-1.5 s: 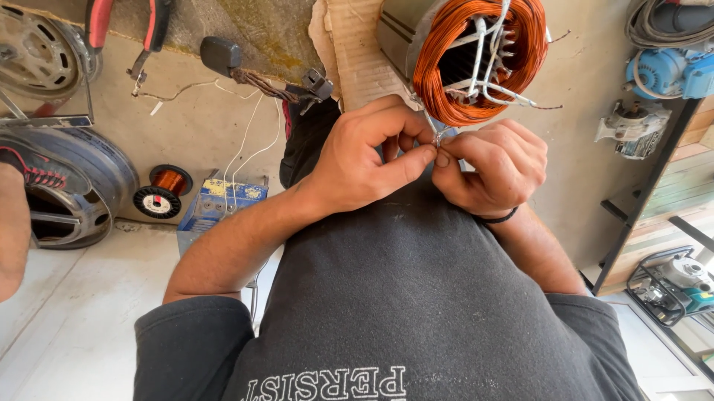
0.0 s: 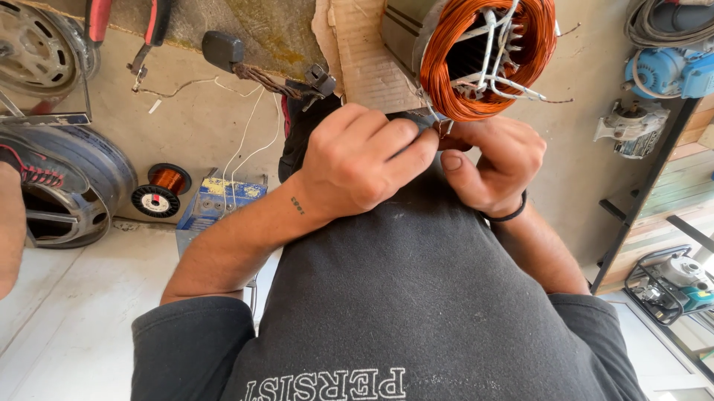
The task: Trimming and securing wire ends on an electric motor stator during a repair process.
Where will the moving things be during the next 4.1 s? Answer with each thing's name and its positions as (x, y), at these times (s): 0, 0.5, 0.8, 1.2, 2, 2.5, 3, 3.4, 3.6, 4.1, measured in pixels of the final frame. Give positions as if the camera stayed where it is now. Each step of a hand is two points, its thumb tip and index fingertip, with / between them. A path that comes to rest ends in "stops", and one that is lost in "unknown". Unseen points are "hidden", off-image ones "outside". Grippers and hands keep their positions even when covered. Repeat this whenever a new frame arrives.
white sleeved lead wire: (431, 113) (433, 111) (428, 110) (435, 110) (426, 105) (409, 95) (410, 72) (417, 74) (419, 78) (423, 83)
left hand: (434, 143)/(434, 139) (430, 124)/(416, 126) (436, 125)/(427, 132) (437, 125)/(435, 131) (436, 122)/(417, 135) (409, 126)/(403, 135) (405, 115)/(399, 124) (417, 121)/(406, 127) (416, 121)/(408, 123) (424, 115)/(415, 121)
right hand: (443, 150)/(448, 140) (458, 130)/(460, 151) (455, 145)/(461, 166) (464, 159)/(456, 172) (444, 175)/(444, 187) (448, 119)/(447, 130) (449, 145)/(478, 145) (420, 138)/(434, 138) (425, 146)/(429, 152) (415, 143)/(449, 132)

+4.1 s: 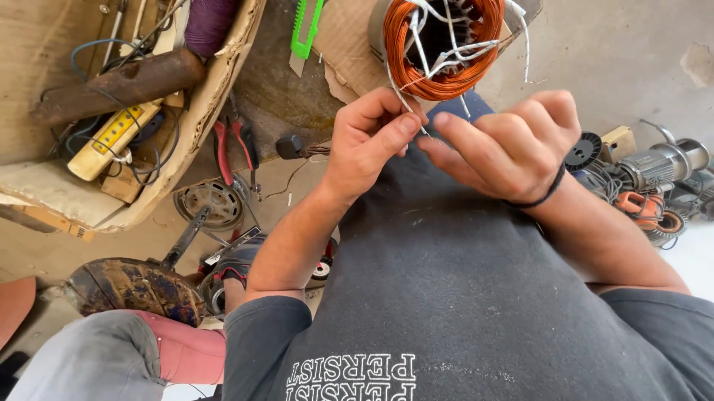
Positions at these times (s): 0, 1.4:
white sleeved lead wire: (400, 97) (393, 114)
left hand: (414, 118)/(414, 125) (379, 121)/(417, 127)
right hand: (421, 142)/(441, 118) (534, 68)/(543, 78)

